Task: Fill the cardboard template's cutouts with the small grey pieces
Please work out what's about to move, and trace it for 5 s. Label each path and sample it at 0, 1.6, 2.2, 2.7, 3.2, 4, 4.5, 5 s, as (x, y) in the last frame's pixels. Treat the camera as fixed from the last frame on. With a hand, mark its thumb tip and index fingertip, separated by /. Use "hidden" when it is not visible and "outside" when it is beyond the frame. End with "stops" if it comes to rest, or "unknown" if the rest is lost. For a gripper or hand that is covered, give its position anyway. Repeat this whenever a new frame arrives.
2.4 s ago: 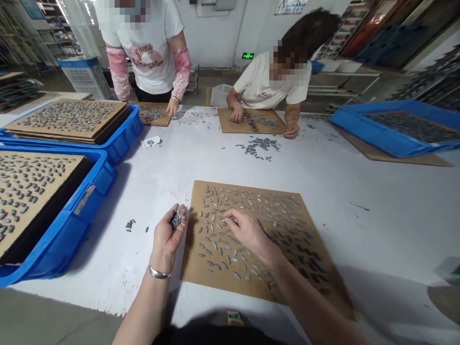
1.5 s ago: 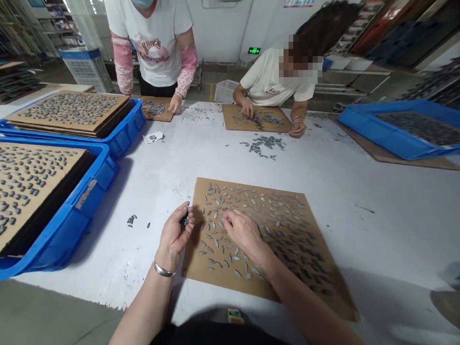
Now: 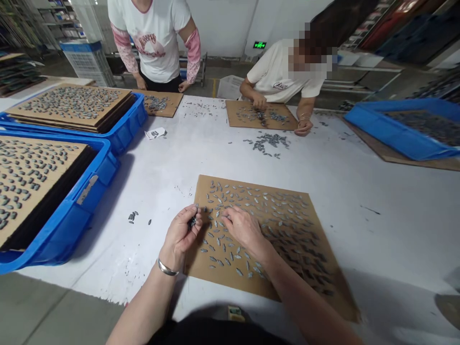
handful of small grey pieces: (192, 221) hidden (196, 222) (207, 227) (192, 220) (210, 231) (195, 219) (202, 224)
right hand: (225, 217)/(224, 219) (225, 247)/(222, 251) (229, 263)/(226, 267) (220, 219)/(211, 220) (224, 235)/(224, 240) (220, 226)/(216, 230) (245, 260)/(240, 262) (254, 253)/(250, 259)

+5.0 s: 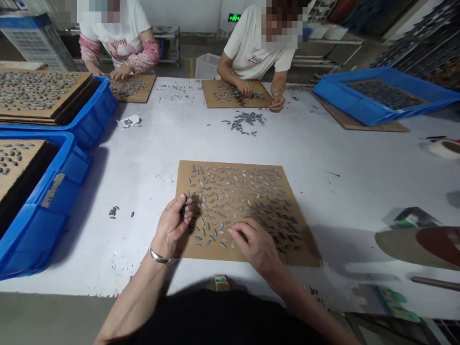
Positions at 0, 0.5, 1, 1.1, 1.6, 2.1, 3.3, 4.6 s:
handful of small grey pieces: (183, 210) (192, 215) (190, 214) (190, 215) (208, 225) (185, 211) (208, 230) (233, 286)
left hand: (187, 196)/(186, 196) (198, 204)/(197, 199) (200, 202)/(197, 203) (200, 202)/(198, 203) (225, 228)/(217, 228) (194, 199)/(192, 204) (209, 205)/(216, 215) (234, 250)/(249, 264)
right hand: (234, 229)/(232, 234) (251, 226)/(248, 230) (233, 232)/(231, 240) (234, 232)/(232, 239) (226, 228)/(221, 228) (222, 242)/(218, 247) (213, 225)/(209, 231) (239, 279)/(238, 288)

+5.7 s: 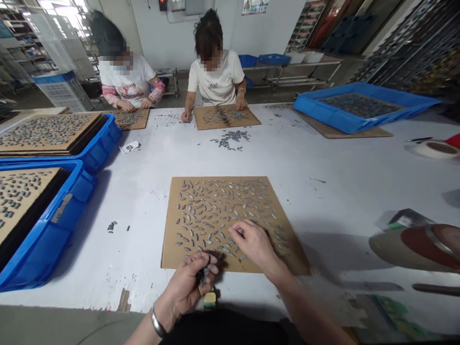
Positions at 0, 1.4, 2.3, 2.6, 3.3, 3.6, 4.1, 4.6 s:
handful of small grey pieces: (201, 276) (205, 278) (173, 260) (155, 257) (144, 268) (146, 271) (166, 263) (153, 239)
left hand: (211, 256)/(212, 262) (209, 251)/(214, 255) (180, 241)/(179, 248) (159, 244)/(159, 238) (150, 250)/(150, 249) (152, 248)/(154, 254) (172, 241)/(176, 251) (154, 224)/(158, 226)
right hand: (233, 227)/(235, 235) (212, 263)/(211, 265) (252, 215)/(249, 218) (234, 220)/(231, 223) (184, 230)/(180, 233) (183, 231)/(181, 235) (184, 240)/(182, 245) (182, 215)/(182, 218)

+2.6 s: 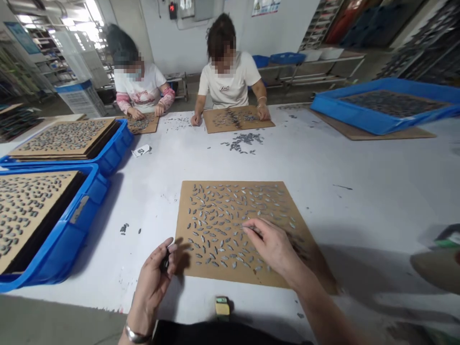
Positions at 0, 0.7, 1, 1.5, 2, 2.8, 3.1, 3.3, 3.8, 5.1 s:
handful of small grey pieces: (165, 262) (155, 272) (157, 275) (178, 269) (164, 243) (167, 248) (167, 249) (167, 249) (170, 245) (167, 247)
left hand: (170, 248)/(170, 242) (161, 254)/(160, 253) (163, 253)/(164, 258) (183, 246)/(188, 257) (164, 228)/(169, 229) (162, 229)/(177, 229) (162, 229)/(177, 231) (163, 229)/(176, 231) (167, 230)/(173, 233) (162, 229)/(174, 228)
right hand: (247, 227)/(245, 230) (194, 235)/(191, 238) (194, 236)/(192, 240) (196, 246)/(193, 251) (192, 219)/(192, 223) (175, 241)/(173, 247) (175, 242)/(169, 249) (176, 242)/(171, 248) (179, 229)/(173, 232) (175, 241)/(173, 247)

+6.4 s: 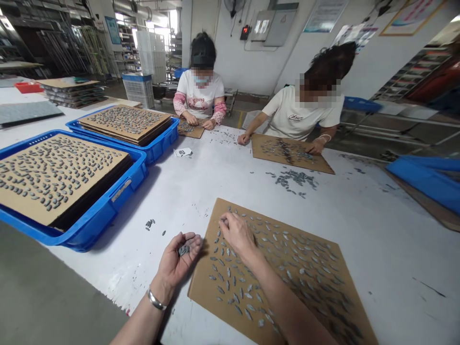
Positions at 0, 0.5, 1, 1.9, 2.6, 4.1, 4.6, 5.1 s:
handful of small grey pieces: (184, 250) (189, 254) (189, 253) (190, 252) (192, 254) hidden (202, 243) (203, 247)
left hand: (185, 234)/(191, 234) (186, 233)/(201, 235) (192, 238)/(196, 240) (195, 239)/(200, 242) (191, 233)/(202, 237) unknown
right hand: (220, 222)/(218, 222) (198, 254)/(194, 257) (195, 250)/(195, 254) (225, 210)/(224, 209) (198, 251)/(196, 255) (223, 202)/(223, 202) (205, 240)/(203, 245) (207, 243)/(205, 242)

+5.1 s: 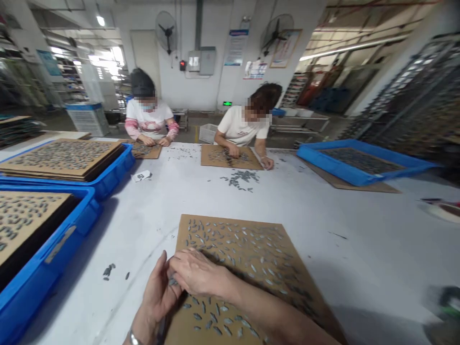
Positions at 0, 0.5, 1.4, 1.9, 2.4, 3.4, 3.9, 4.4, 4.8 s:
handful of small grey pieces: (172, 281) (169, 270) (171, 272) (171, 275) (177, 285) (173, 282) (173, 282) (170, 274) (182, 281)
left hand: (171, 253)/(183, 255) (170, 253)/(175, 250) (169, 253)/(177, 254) (173, 253)/(179, 257) (187, 265)/(183, 276) (181, 260)/(184, 267) (182, 260)/(184, 267) (172, 252)/(181, 256) (182, 261)/(186, 265)
right hand: (175, 275)/(174, 273) (204, 223)/(199, 225) (198, 228)/(195, 232) (176, 278)/(177, 283) (194, 271)/(190, 273) (217, 227)/(215, 229) (227, 227)/(225, 232) (174, 281)/(174, 288) (189, 270)/(178, 271)

